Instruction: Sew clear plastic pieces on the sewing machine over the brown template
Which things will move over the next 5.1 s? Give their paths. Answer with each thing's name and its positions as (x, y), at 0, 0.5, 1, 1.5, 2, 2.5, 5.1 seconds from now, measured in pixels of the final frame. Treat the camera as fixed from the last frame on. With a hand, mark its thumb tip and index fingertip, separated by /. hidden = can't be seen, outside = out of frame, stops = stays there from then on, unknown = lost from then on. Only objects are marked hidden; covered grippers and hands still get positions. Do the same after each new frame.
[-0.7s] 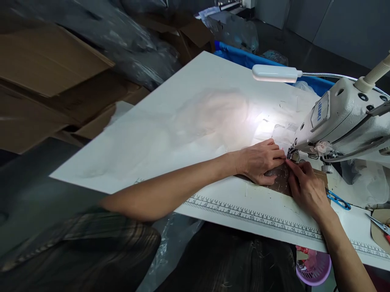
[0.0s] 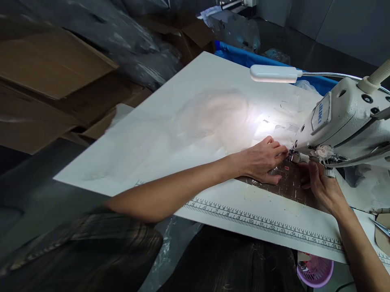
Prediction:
translucent plastic piece: (370, 185) (370, 185) (370, 185) (376, 189) (325, 187) (305, 194) (261, 178)
left hand: (280, 177)/(284, 158) (284, 167)/(287, 154) unknown
right hand: (306, 160)/(297, 168) (305, 178)/(299, 171) (303, 178)/(296, 171) (333, 173)/(334, 165) (292, 186)/(288, 178) (288, 211)/(281, 198) unknown

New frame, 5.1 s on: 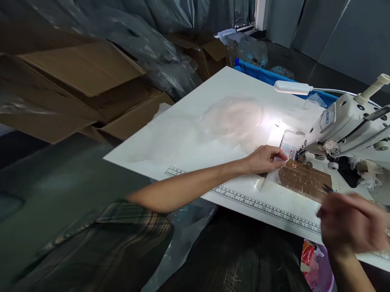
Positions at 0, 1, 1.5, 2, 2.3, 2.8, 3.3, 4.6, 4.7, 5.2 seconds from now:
translucent plastic piece: (272, 170) (280, 171) (281, 166) (277, 169) (278, 171) (277, 173) (280, 174) (289, 170) (285, 176) (297, 182)
left hand: (283, 164)/(285, 162) (286, 166)/(287, 151) (284, 166)/(288, 155) (288, 162)/(285, 152) (288, 164)/(285, 152) (289, 165)/(286, 153) (289, 170)/(293, 172) (276, 173)/(269, 181) (272, 178)/(270, 184) (297, 185)/(299, 172)

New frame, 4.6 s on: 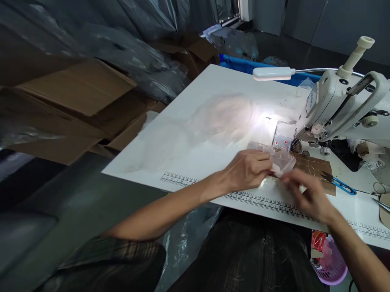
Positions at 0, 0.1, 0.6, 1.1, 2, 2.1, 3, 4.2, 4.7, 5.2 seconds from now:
translucent plastic piece: (282, 161) (278, 168) (292, 172) (282, 168) (246, 117) (252, 121) (257, 118) (254, 133) (326, 163) (332, 162)
left hand: (269, 166)/(264, 174) (264, 171)/(263, 178) (292, 175)/(294, 163) (287, 168)/(283, 163) (249, 112)/(245, 108) (257, 117)/(254, 113) (256, 103)/(255, 94) (260, 107)/(255, 105) (268, 129)/(268, 129) (269, 152)/(269, 154)
right hand: (289, 180)/(286, 187) (314, 162)/(310, 169) (315, 166)/(313, 178) (289, 176)/(291, 179) unknown

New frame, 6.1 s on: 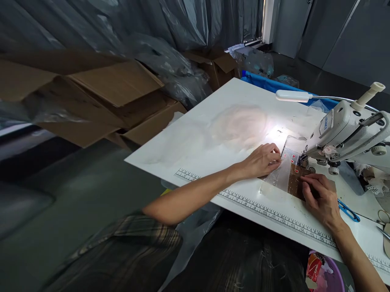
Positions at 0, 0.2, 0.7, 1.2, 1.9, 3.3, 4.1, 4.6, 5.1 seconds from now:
translucent plastic piece: (283, 174) (289, 174) (286, 181) (281, 181) (282, 202) (290, 170) (287, 169) (278, 173) (279, 167)
left hand: (279, 165)/(278, 165) (291, 168)/(288, 168) (280, 170)/(281, 156) (280, 166)/(281, 161) (287, 203)/(286, 196) (290, 157)/(282, 159) (287, 159)/(290, 145) (283, 158)/(280, 159) (285, 152)/(271, 151)
right hand: (303, 183)/(299, 178) (299, 185)/(296, 170) (307, 182)/(315, 183) (306, 176)/(299, 179) (284, 214)/(281, 199) (301, 177)/(300, 178) (304, 173)/(300, 178) (287, 190)/(281, 191) (283, 186)/(276, 181)

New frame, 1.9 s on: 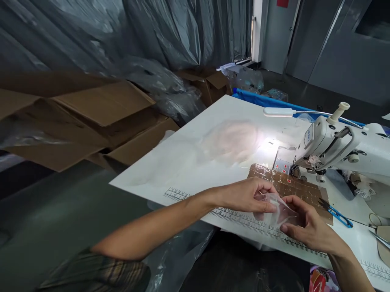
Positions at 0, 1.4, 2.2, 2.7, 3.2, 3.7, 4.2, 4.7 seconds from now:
translucent plastic piece: (275, 214) (282, 181) (280, 179) (272, 184) (271, 178) (266, 164) (270, 178) (287, 185)
left hand: (280, 214)/(280, 207) (281, 168)/(275, 170) (279, 170)/(282, 155) (276, 169)/(272, 170) (276, 163)/(263, 162) (276, 154)/(260, 155) (273, 168)/(270, 159) (288, 183)/(287, 178)
right hand: (277, 226)/(275, 211) (294, 187)/(294, 187) (296, 182)/(294, 187) (281, 201)/(276, 203) (277, 197)/(270, 193) (264, 179)/(259, 179) (285, 181)/(278, 182) (298, 179)/(295, 179)

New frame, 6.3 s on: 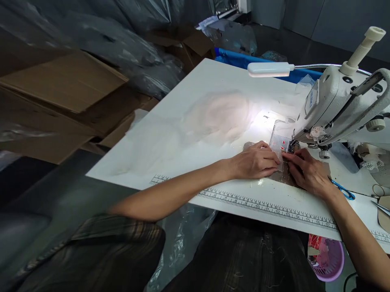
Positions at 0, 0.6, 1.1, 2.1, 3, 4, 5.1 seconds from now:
translucent plastic piece: (280, 161) (281, 161) (280, 160) (279, 163) (283, 154) (284, 143) (283, 139)
left hand: (278, 169)/(277, 174) (280, 168)/(277, 174) (278, 167)/(276, 170) (280, 159)/(280, 156) (283, 158)/(288, 152) (285, 156)/(285, 151) (281, 165)/(279, 167)
right hand: (290, 163)/(282, 153) (290, 166)/(280, 160) (292, 166)/(280, 159) (291, 173)/(280, 168) (293, 170)/(284, 161) (293, 167)/(284, 160) (294, 165)/(285, 159)

